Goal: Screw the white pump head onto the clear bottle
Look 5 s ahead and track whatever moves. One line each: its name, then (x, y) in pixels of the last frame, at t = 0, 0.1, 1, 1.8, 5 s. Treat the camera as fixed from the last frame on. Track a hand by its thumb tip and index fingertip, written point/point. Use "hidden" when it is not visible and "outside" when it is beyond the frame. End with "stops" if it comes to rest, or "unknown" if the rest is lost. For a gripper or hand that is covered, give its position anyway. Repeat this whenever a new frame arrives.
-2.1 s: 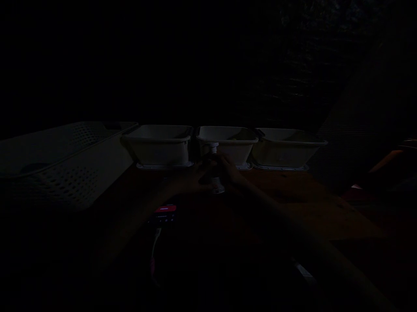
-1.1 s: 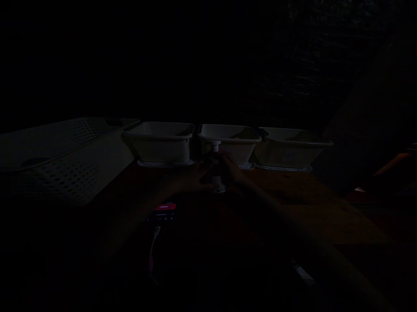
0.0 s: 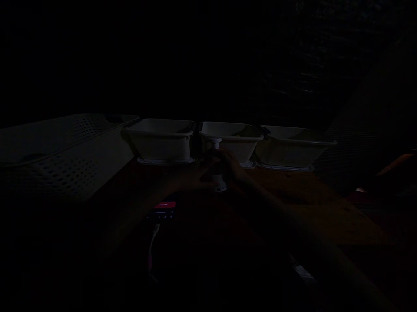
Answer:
left hand: (215, 185)/(219, 162) (215, 185)/(220, 162) (215, 194)/(221, 159) (215, 193)/(225, 159) (211, 189)/(218, 151)
right hand: (215, 150)/(209, 155) (216, 150)/(209, 155) (217, 146)/(210, 154) (221, 144)/(209, 155) (220, 148)/(204, 156)

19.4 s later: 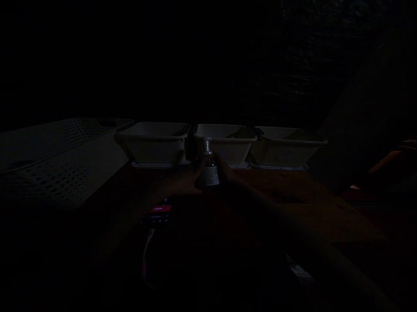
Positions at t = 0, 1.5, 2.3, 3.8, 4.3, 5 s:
left hand: (203, 190)/(209, 154) (202, 190)/(209, 153) (202, 190)/(209, 153) (210, 191)/(210, 153) (212, 189)/(211, 153) (211, 193)/(214, 157)
right hand: (213, 151)/(202, 160) (214, 151)/(201, 159) (213, 150)/(200, 158) (213, 152)/(205, 159) (212, 151)/(203, 156) (211, 152)/(208, 153)

